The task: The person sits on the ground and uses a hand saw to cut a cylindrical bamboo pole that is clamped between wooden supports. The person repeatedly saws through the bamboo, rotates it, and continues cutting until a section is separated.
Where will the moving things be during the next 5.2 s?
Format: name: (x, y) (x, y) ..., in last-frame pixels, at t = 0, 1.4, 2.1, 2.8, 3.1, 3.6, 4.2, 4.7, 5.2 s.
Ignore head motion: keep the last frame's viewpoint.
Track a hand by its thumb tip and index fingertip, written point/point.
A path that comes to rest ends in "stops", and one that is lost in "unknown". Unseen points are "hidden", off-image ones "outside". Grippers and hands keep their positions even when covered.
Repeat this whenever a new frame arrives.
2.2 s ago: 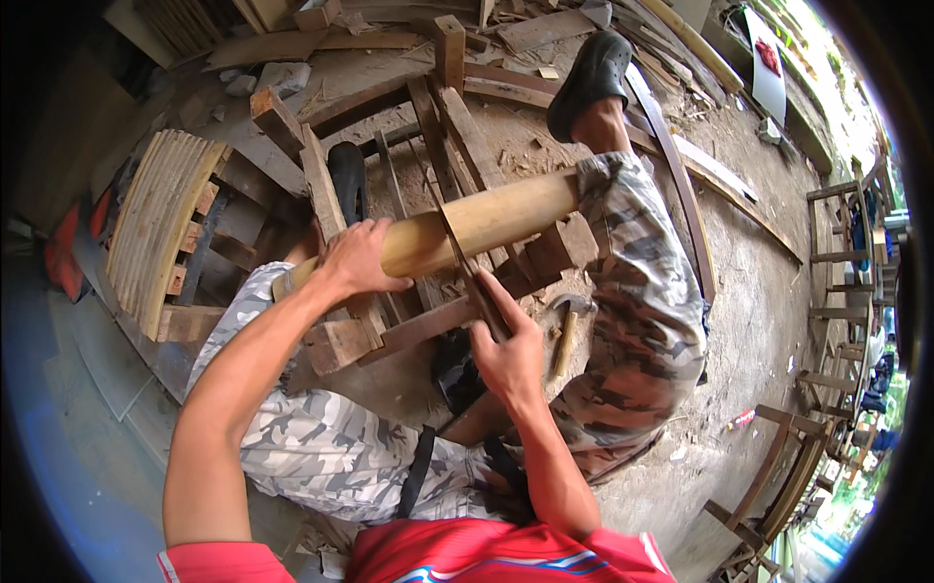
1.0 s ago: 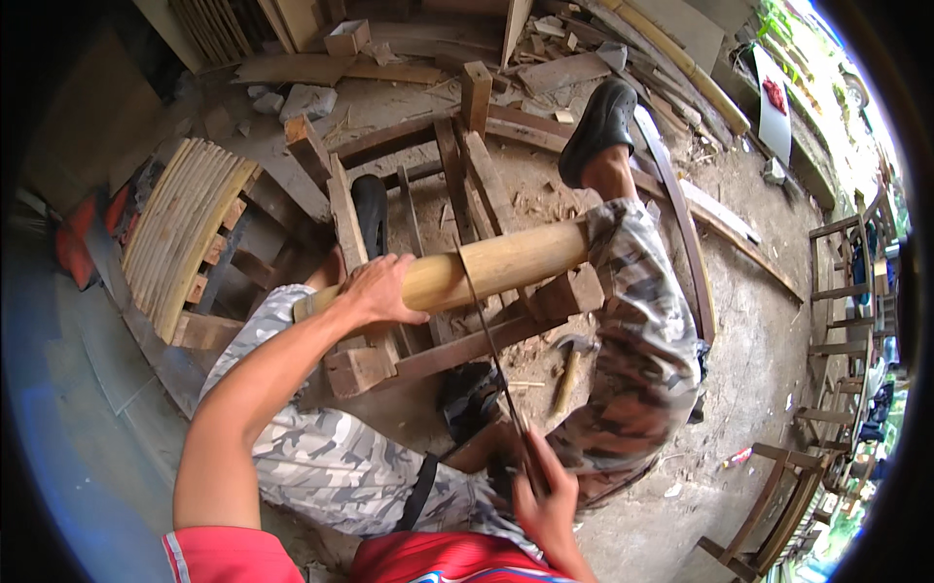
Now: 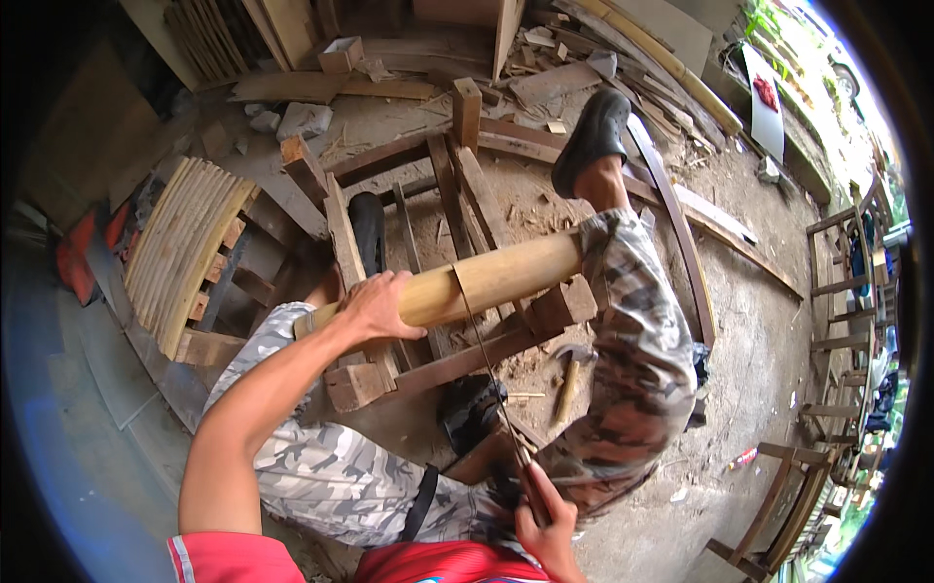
hand saw with wooden handle: (499, 401) (500, 395) (472, 294) (480, 338) (470, 292) (474, 298) (471, 299) (475, 314) (474, 325)
right hand: (527, 501)/(530, 460) (530, 494)/(532, 449) (487, 355)/(492, 313) (495, 415)/(499, 361) (480, 347)/(492, 296) (481, 347)/(488, 302) (477, 350)/(489, 302) (484, 367)/(497, 317) (485, 383)/(496, 329)

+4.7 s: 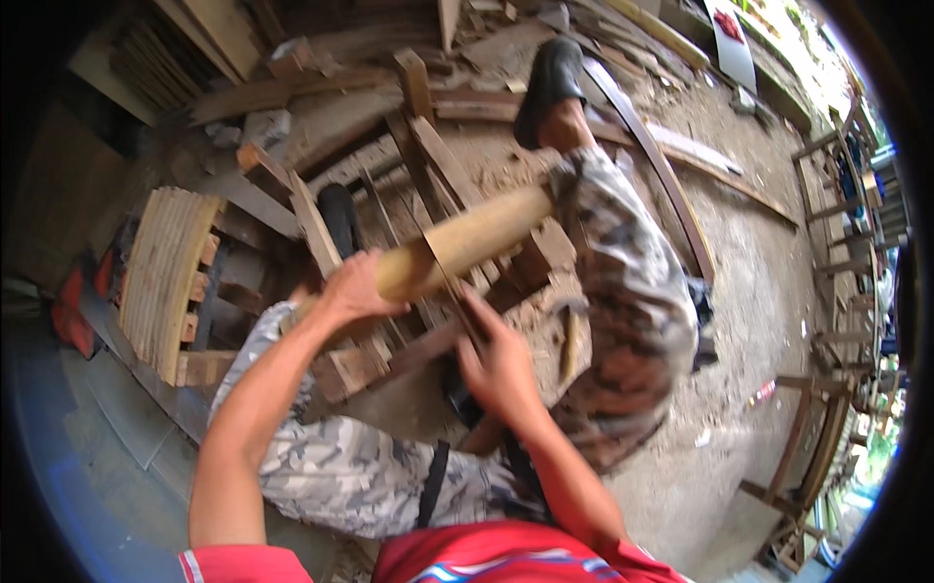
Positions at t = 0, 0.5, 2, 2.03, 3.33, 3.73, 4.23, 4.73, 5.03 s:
hand saw with wooden handle: (448, 286) (449, 298) (495, 372) (497, 368) (451, 287) (445, 277) (497, 375) (458, 300) (481, 348)
right hand: (467, 338)/(470, 285) (472, 354)/(473, 298) (536, 461)/(534, 420) (530, 438)/(527, 396) (471, 347)/(471, 299) (473, 347)/(471, 298) (537, 456)/(536, 414) (486, 369)/(487, 319) (514, 425)/(511, 374)

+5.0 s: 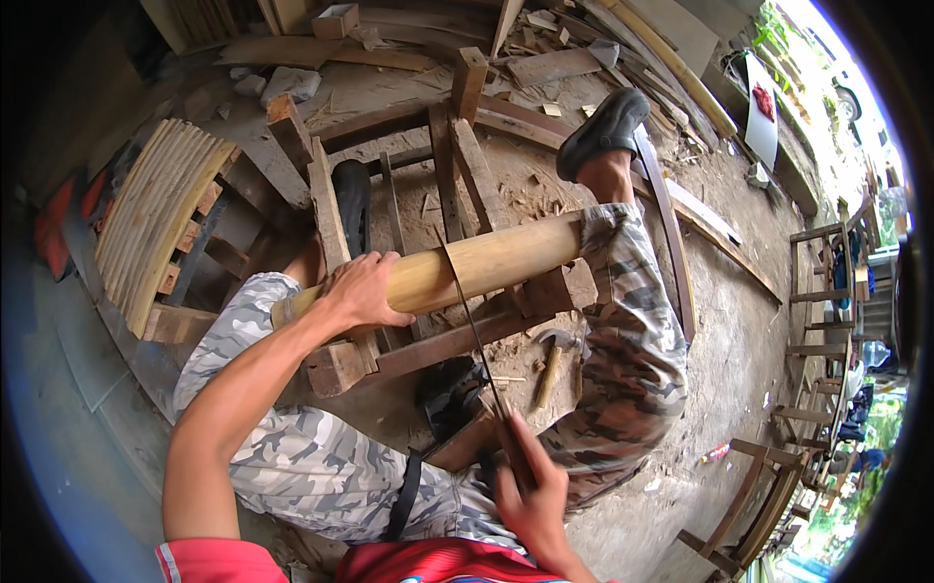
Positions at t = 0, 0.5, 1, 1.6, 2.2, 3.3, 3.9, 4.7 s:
hand saw with wooden handle: (486, 367) (493, 386) (488, 372) (491, 379) (491, 378) (463, 304) (458, 273) (465, 298)
right hand: (505, 449)/(512, 399) (514, 479)/(522, 429) (509, 464)/(517, 411) (509, 468)/(519, 414) (509, 474)/(517, 423) (473, 375)/(484, 330) (478, 335)/(482, 286) (477, 352)/(484, 306)

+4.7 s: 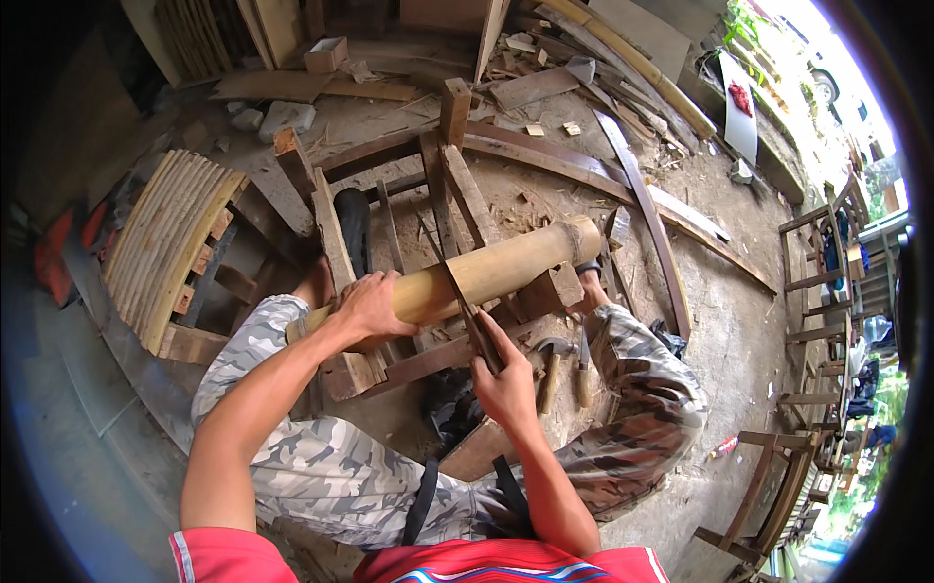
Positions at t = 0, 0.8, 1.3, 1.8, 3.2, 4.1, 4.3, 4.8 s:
hand saw with wooden handle: (464, 306) (465, 315) (470, 314) (476, 330) (512, 397) (492, 358) (475, 325) (470, 324)
left hand: (417, 332)/(393, 279) (424, 328)/(389, 277) (426, 336)/(393, 292) (426, 261)/(407, 289) (423, 257)/(403, 288) (416, 258)/(401, 284) (415, 248)/(400, 275) (414, 268)/(401, 288)
right hand: (479, 354)/(482, 313) (477, 382)/(487, 336) (481, 379)/(496, 331) (485, 393)/(495, 343) (540, 480)/(549, 436) (510, 419)/(513, 365) (499, 389)/(503, 338) (487, 375)/(492, 322)

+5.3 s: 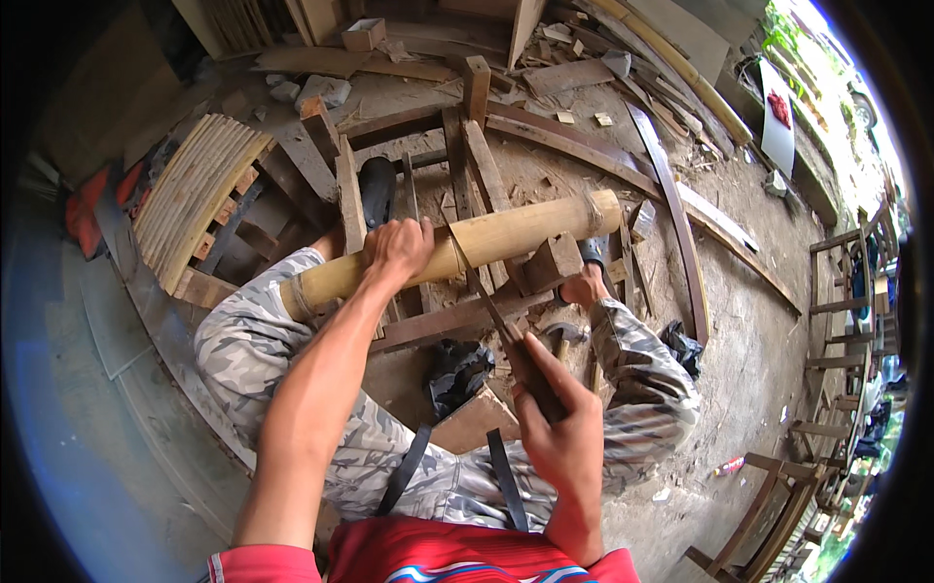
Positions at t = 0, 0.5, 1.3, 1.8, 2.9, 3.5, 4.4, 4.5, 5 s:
hand saw with wooden handle: (493, 313) (479, 311) (482, 325) (479, 327) (497, 309) (535, 251) (528, 317) (531, 314) (509, 339)
left hand: (428, 217)/(411, 249) (422, 215)/(407, 241) (427, 222)/(410, 243) (428, 222)/(412, 249) (427, 221)/(413, 251) (432, 218)/(414, 248) (436, 286)/(437, 220) (435, 284)/(439, 221) (442, 289)/(432, 236)
right hand: (515, 394)/(522, 341) (499, 389)/(504, 343) (497, 412)/(511, 359) (492, 412)/(501, 372) (504, 403)/(538, 344) (565, 260)/(560, 211) (530, 443)/(567, 378) (531, 444)/(569, 379) (516, 454)/(547, 384)

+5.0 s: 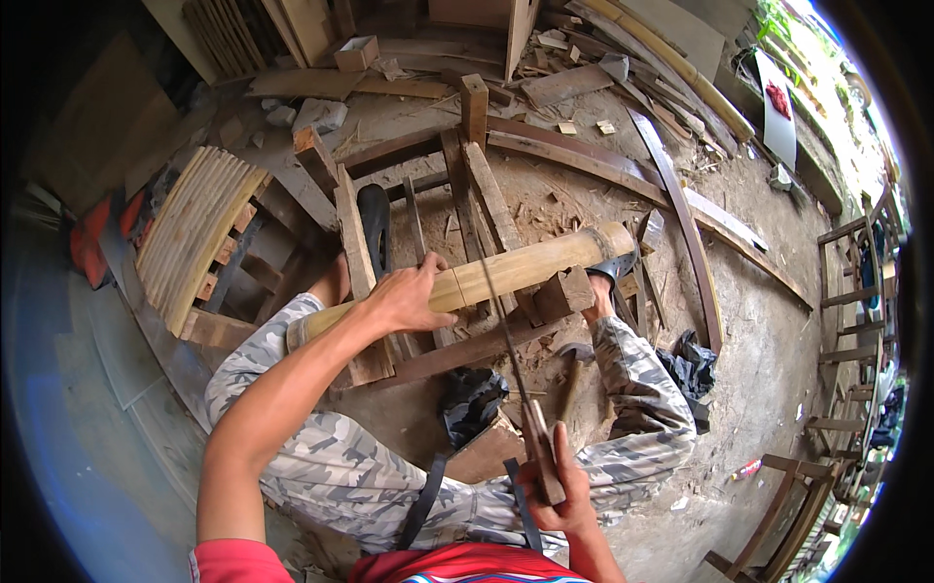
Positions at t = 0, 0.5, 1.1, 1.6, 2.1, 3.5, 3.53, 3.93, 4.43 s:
hand saw with wooden handle: (518, 376) (495, 389) (495, 396) (501, 413) (478, 324) (497, 392) (499, 400) (494, 401) (498, 414)
left hand: (448, 323)/(435, 267) (444, 302)/(423, 274) (436, 318)/(419, 282) (438, 319)/(420, 286) (436, 319)/(417, 301) (436, 327)/(417, 301) (438, 326)/(420, 296) (436, 322)/(420, 290) (444, 322)/(423, 290)
right hand: (529, 488)/(557, 422) (518, 504)/(528, 441) (511, 503)/(531, 459) (518, 494)/(534, 449) (497, 421)/(506, 365) (506, 459)/(518, 406) (518, 484)/(528, 434) (508, 488)/(520, 437) (514, 501)/(523, 450)

